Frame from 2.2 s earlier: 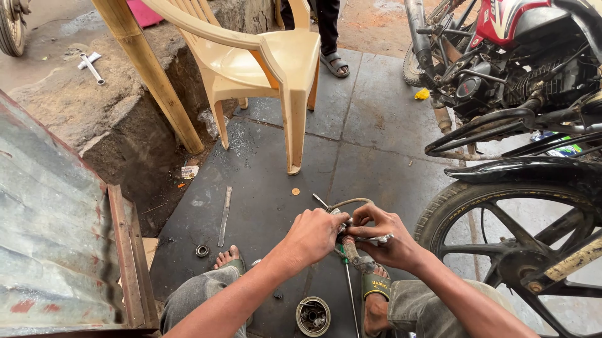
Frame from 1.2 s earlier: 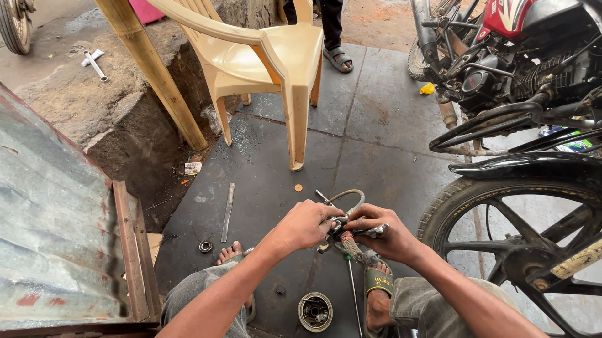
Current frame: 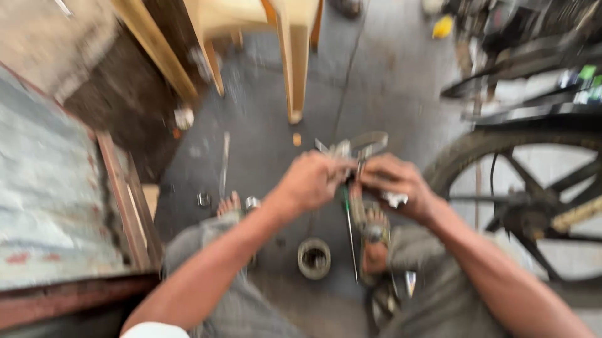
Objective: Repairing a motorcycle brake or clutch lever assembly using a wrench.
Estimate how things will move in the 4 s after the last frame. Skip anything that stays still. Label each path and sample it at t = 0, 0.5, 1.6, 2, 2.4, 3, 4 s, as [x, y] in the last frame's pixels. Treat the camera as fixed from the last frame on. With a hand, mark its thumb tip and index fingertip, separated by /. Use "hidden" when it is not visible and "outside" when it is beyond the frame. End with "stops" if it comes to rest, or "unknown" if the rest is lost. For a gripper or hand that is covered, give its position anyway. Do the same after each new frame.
brake lever assembly with hose: [352, 177] [360, 167] [357, 177] [337, 167] [333, 179] [336, 177] [325, 174]
short open-end wrench: [388, 196] [400, 208] [373, 175] [352, 156] [342, 141] [356, 138] [370, 132]
long ring spanner: [254, 203] [257, 193] [279, 189] [275, 200] [269, 195] [272, 182] [260, 180]
left hand: [342, 175]/[357, 164] [337, 175]/[363, 152] [353, 179]/[350, 160] [350, 174]/[340, 169] [337, 155]/[328, 163] [342, 147]/[331, 160] [332, 137]/[319, 155]
right hand: [364, 189]/[360, 175] [372, 183]/[365, 176] [359, 182]/[354, 167] [342, 178]/[342, 166] [337, 172]/[339, 159] [345, 150]/[351, 114] [381, 111]/[382, 103]

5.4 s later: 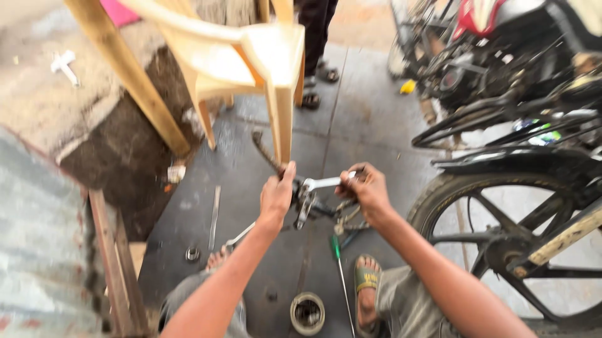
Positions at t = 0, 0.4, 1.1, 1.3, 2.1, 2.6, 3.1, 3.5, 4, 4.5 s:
brake lever assembly with hose: [301, 195] [304, 203] [307, 188] [306, 191] [310, 194] [327, 225] [318, 229] [303, 178] [307, 189] [306, 187]
short open-end wrench: [329, 182] [328, 189] [330, 179] [330, 180] [331, 179] [342, 189] [319, 201] [297, 212] [308, 197] [310, 200]
long ring spanner: [246, 231] [250, 226] [246, 199] [244, 201] [254, 207] [269, 228] [265, 225] [261, 221] [253, 207] [250, 202]
left hand: [292, 166]/[292, 179] [294, 167]/[292, 189] [303, 156]/[290, 165] [301, 151]/[291, 165] [303, 152]/[296, 172] [332, 185]/[321, 203] [320, 197]/[309, 200] [318, 173]/[303, 196] [309, 148]/[298, 171] [308, 147]/[298, 171]
right hand: [346, 174]/[350, 173] [340, 184]/[342, 187] [344, 182]/[350, 183] [344, 183]/[349, 185] [339, 179]/[343, 182] [342, 168]/[344, 164] [304, 187]/[306, 181] [298, 231]/[303, 225] [306, 236]/[303, 230] [305, 237]/[306, 241]

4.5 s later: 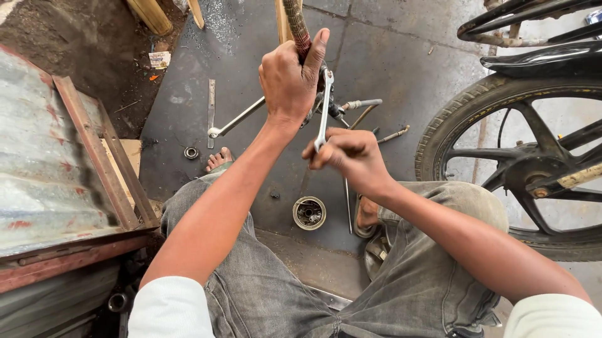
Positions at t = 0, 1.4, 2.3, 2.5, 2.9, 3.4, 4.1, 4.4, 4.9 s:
brake lever assembly with hose: [320, 94] [334, 113] [330, 143] [328, 155] [329, 163] [330, 161] [315, 212] [318, 203] [355, 123]
short open-end wrench: [325, 111] [343, 130] [339, 157] [338, 169] [339, 175] [338, 173] [328, 221] [331, 213] [362, 143]
long ring spanner: [248, 111] [253, 150] [270, 176] [269, 186] [282, 200] [294, 179] [279, 204] [284, 196] [335, 118]
left hand: [328, 34]/[309, 70] [340, 79]/[324, 106] [316, 155]/[329, 140] [312, 164]/[328, 149] [318, 173]/[326, 157] [319, 157]/[323, 158] [301, 208]/[307, 207] [302, 199]/[303, 197] [330, 120]/[341, 117]
right hand: [316, 157]/[317, 162] [342, 143]/[353, 129] [350, 154]/[352, 143] [349, 166]/[353, 155] [353, 170]/[344, 155] [348, 170]/[344, 156] [344, 208]/[336, 198] [339, 188]/[332, 176] [357, 123]/[354, 102]

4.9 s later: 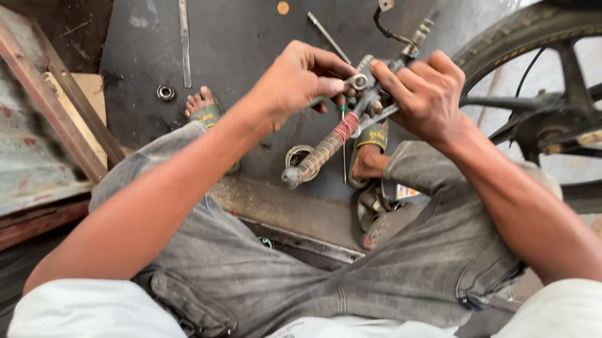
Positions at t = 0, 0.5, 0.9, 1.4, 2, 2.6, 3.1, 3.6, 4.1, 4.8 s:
brake lever assembly with hose: [370, 92] [410, 94] [407, 92] [390, 94] [353, 117] [347, 119] [343, 122] [346, 125] [344, 121] [368, 73]
short open-end wrench: [378, 117] [391, 137] [417, 115] [399, 113] [359, 133] [356, 136] [353, 135] [353, 138] [361, 132] hidden
long ring spanner: [344, 85] [364, 98] [382, 93] [306, 163] [300, 164] [295, 166] [288, 172] [277, 173] [279, 171] [319, 150]
left hand: [338, 88]/[353, 83] [371, 95]/[377, 81] [382, 92]/[388, 77] [379, 97]/[375, 97] [352, 132]/[333, 128] [345, 136]/[332, 129] [346, 137]/[333, 138] [340, 137]/[330, 133] [338, 135]/[330, 129] [372, 86]/[362, 92]
right hand: [371, 92]/[371, 64] [393, 91]/[409, 53] [392, 92]/[409, 49] [382, 94]/[392, 56] [367, 115]/[353, 94] [365, 118]/[349, 98] [358, 118]/[346, 100] [359, 124]/[347, 105] [370, 119]/[345, 94] outside/[386, 11]

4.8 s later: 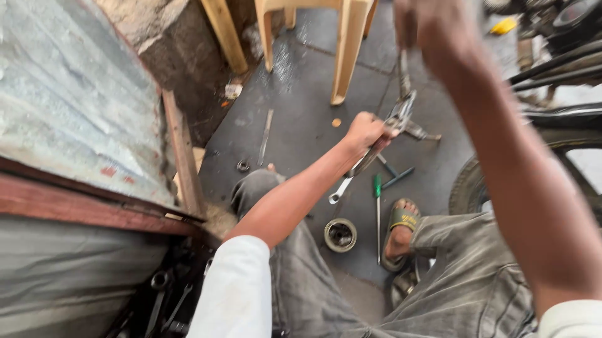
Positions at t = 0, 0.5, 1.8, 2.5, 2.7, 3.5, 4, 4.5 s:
brake lever assembly with hose: [395, 122] [403, 123] [378, 114] [379, 112] [380, 112] [379, 110] [380, 116] [355, 149]
short open-end wrench: hidden hidden [395, 126] [396, 121] [397, 122] [396, 104] [393, 105] hidden
long ring spanner: [350, 177] [345, 179] [318, 160] [318, 161] [318, 163] [331, 143] [307, 152] hidden
left hand: [397, 132]/[390, 135] [398, 131]/[387, 132] [376, 125]/[364, 119] [376, 124]/[365, 117] [377, 124]/[367, 118] [373, 119]/[368, 113] [372, 122]/[366, 115] [349, 152]/[344, 143]
right hand: [413, 43]/[413, 65] [410, 15]/[415, 36] [397, 125]/[396, 130] [393, 123]/[396, 126] [394, 124]/[396, 126] [392, 109]/[392, 101] [394, 107]/[393, 99] [376, 151]/[369, 150]

